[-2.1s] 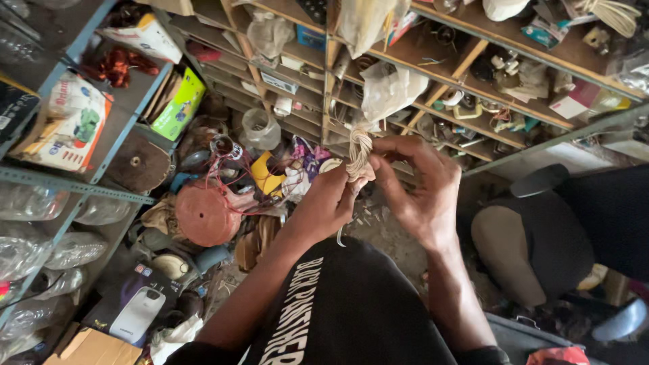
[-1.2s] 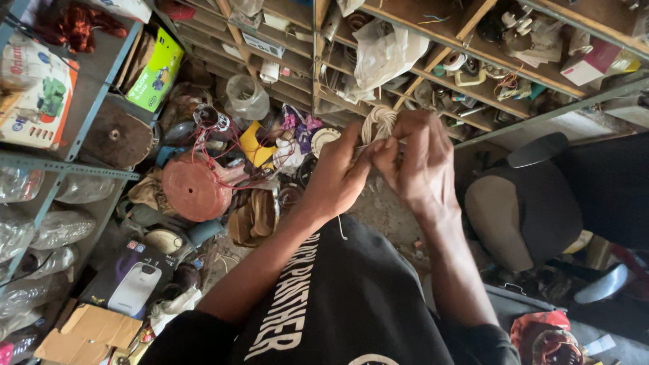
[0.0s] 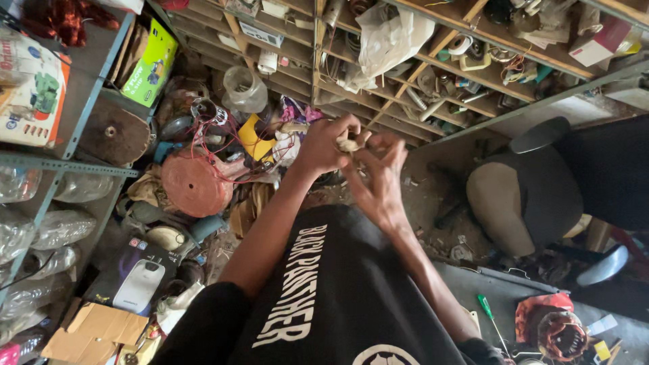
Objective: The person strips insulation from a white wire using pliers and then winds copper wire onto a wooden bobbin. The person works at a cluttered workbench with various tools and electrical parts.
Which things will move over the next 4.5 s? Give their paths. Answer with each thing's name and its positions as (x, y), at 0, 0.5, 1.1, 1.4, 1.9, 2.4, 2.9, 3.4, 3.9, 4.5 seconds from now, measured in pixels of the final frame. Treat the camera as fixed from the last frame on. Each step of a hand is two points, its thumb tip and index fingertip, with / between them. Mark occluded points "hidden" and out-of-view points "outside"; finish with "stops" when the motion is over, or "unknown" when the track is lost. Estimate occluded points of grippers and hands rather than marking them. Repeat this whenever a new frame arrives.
bundle of white wire: (349, 143) (348, 142) (308, 130) (303, 136) (303, 151) (279, 137) (201, 141) (248, 128) (334, 181) (277, 248)
left hand: (360, 151)/(357, 133) (364, 149)/(353, 130) (318, 114)/(303, 126) (304, 116)/(299, 126) (310, 138)/(306, 131) (291, 116)/(287, 124) (243, 126)/(235, 131) (259, 112)/(255, 106) (356, 194)/(356, 198) outside
right hand: (343, 167)/(352, 158) (353, 157)/(354, 153) (319, 148)/(315, 145) (310, 144)/(308, 142) (333, 182)/(332, 186) (288, 176)/(284, 170) (213, 178)/(208, 167) (284, 184)/(273, 178) (414, 210)/(413, 232) (460, 239)/(465, 224)

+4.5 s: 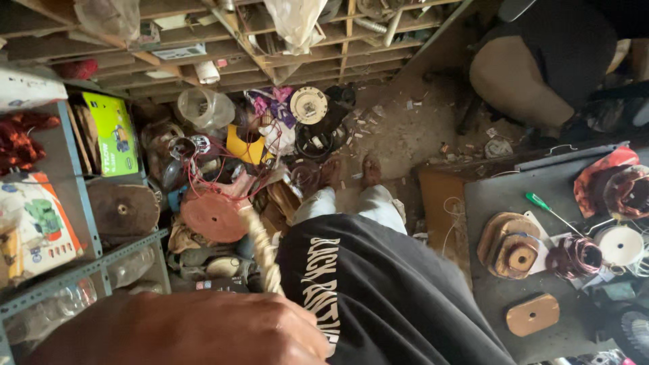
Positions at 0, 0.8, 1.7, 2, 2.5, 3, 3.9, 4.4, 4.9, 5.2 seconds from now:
bundle of white wire: (264, 253) (308, 156) (380, 181) (373, 171) (369, 199) (365, 187) (414, 127) (420, 118) (424, 128) (415, 209)
orange and black pliers: hidden hidden (401, 292) (401, 292) (401, 292) (416, 282) (414, 190) (427, 183) (428, 188) (457, 228)
left hand: outside (299, 156)/(318, 146) (390, 161)/(364, 139) (383, 178)/(375, 165) (370, 202)/(379, 184) (368, 191)/(371, 181) (419, 141)/(427, 116) (427, 131)/(433, 108) (428, 142)/(432, 128) (416, 226)/(430, 222)
right hand: (473, 208)/(480, 191) (385, 174)/(357, 169) (413, 232)/(410, 220) (415, 288)/(405, 274) (406, 291)/(409, 283) (410, 282)/(424, 286) (418, 224)/(420, 197) (429, 210)/(430, 195) (429, 215)/(436, 200) (484, 244)/(490, 225)

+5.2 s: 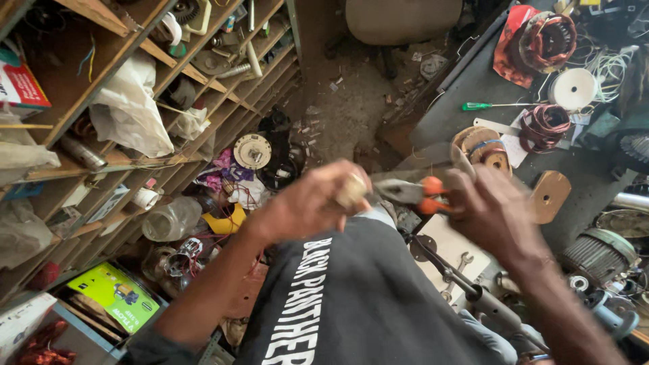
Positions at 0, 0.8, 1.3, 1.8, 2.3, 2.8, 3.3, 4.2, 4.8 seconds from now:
bundle of white wire: (351, 191) (237, 201) (265, 124) (258, 116) (189, 105) (297, 130) (290, 136) (179, 198) (201, 190)
orange and black pliers: (424, 194) outside (436, 184) (358, 151) (418, 152) (339, 150) (333, 154) (606, 51) (457, 206)
single length of white wire: hidden (459, 145) (421, 44) (353, 28) (249, 1) (408, 66) (370, 74) (439, 136) (469, 163)
left hand: (360, 209)/(372, 198) (240, 234)/(247, 219) (271, 136)/(267, 113) (265, 120)/(255, 99) (202, 108)/(179, 92) (305, 130)/(298, 100) (300, 133)/(292, 112) (190, 195)/(180, 180) (231, 193)/(239, 189)
right hand: (455, 201)/(451, 177) (529, 177)/(541, 158) (439, 212)/(437, 183) (353, 178)/(371, 176) (412, 171)/(415, 158) (340, 178)/(350, 167) (332, 176)/(337, 167) (517, 100)/(519, 84) (434, 212)/(445, 200)

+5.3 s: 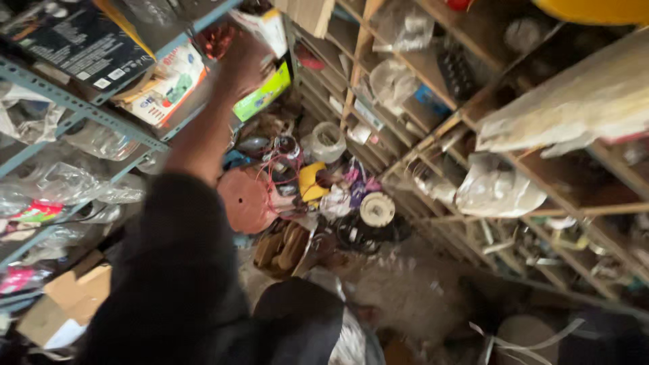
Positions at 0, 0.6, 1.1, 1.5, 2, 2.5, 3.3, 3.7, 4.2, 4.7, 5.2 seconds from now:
bundle of white wire: (272, 80) (206, 48) hidden hidden hidden hidden hidden hidden hidden hidden hidden
orange and black pliers: (487, 355) (438, 287) (437, 244) (518, 277) (579, 328) outside outside outside outside (588, 293) (582, 220)
single length of white wire: (527, 347) (520, 246) (566, 226) (553, 261) (580, 271) (602, 314) (573, 260) (550, 250) outside outside outside
right hand: (441, 333)/(454, 330) (426, 298)/(438, 303) (424, 259)/(435, 261) (506, 278)/(507, 266) (576, 325)/(582, 313) (628, 358)/(622, 357) outside outside outside (584, 281)/(585, 281) (574, 212)/(564, 217)

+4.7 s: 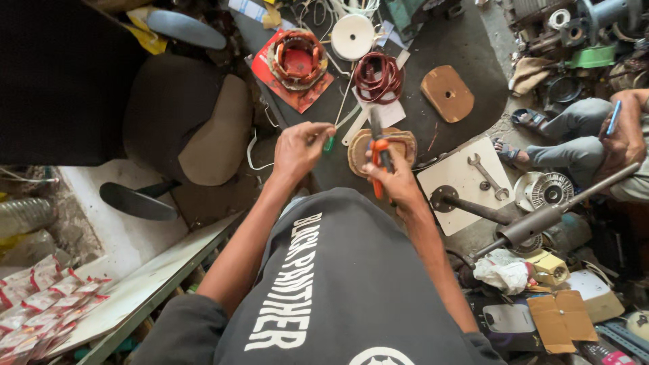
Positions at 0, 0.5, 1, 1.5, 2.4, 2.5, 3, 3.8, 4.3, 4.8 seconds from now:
orange and black pliers: (380, 148) (326, 155) (315, 154) (316, 148) (315, 148) (315, 146) (317, 157) (322, 162) (307, 160) (316, 159)
single length of white wire: (266, 166) (255, 144) (293, 137) (293, 134) (288, 128) (290, 128) (288, 126) (289, 131) (293, 134) (296, 137)
left hand: (332, 132)/(332, 128) (311, 141)/(309, 138) (305, 139)/(305, 137) (308, 134)/(306, 132) (300, 126)/(299, 125) (300, 125)/(299, 125) (301, 123)/(299, 123) (286, 135)/(294, 121) (287, 150)/(299, 124) (293, 139)/(295, 131)
right hand: (369, 165)/(372, 148) (321, 173)/(329, 167) (308, 168)/(320, 161) (309, 156)/(321, 155) (310, 158)/(319, 152) (311, 157)/(319, 147) (312, 169)/(322, 167) (316, 171)/(323, 171) (303, 172)/(311, 168) (309, 169)/(317, 168)

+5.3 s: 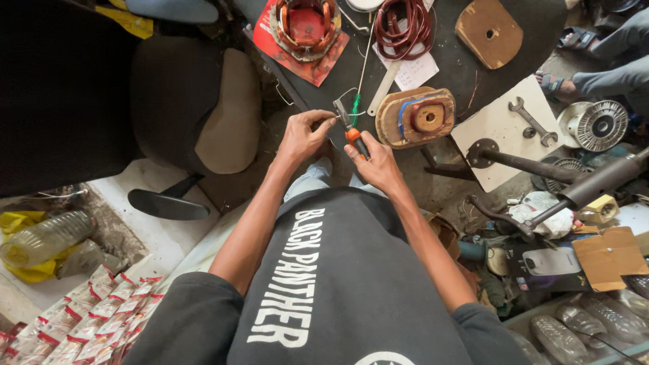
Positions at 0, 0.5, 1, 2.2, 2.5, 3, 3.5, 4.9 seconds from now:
orange and black pliers: (352, 134) (350, 125) (345, 121) (353, 125) (353, 129) (353, 141) (354, 134) (353, 123)
single length of white wire: (333, 119) (340, 111) (329, 109) (329, 101) (325, 101) (321, 109) (328, 114) (312, 109)
left hand: (332, 120)/(331, 115) (337, 114)/(336, 115) (333, 109)/(331, 109) (326, 101)/(324, 103) (321, 103)/(324, 102) (317, 119)/(314, 87) (324, 118)/(321, 100) (315, 101)/(316, 102)
right hand: (347, 147)/(359, 142) (346, 140)/(355, 131) (344, 131)/(353, 125) (355, 142)/(362, 130) (346, 142)/(361, 141) (349, 157)/(360, 152) (348, 148)/(358, 141) (347, 136)/(360, 128)

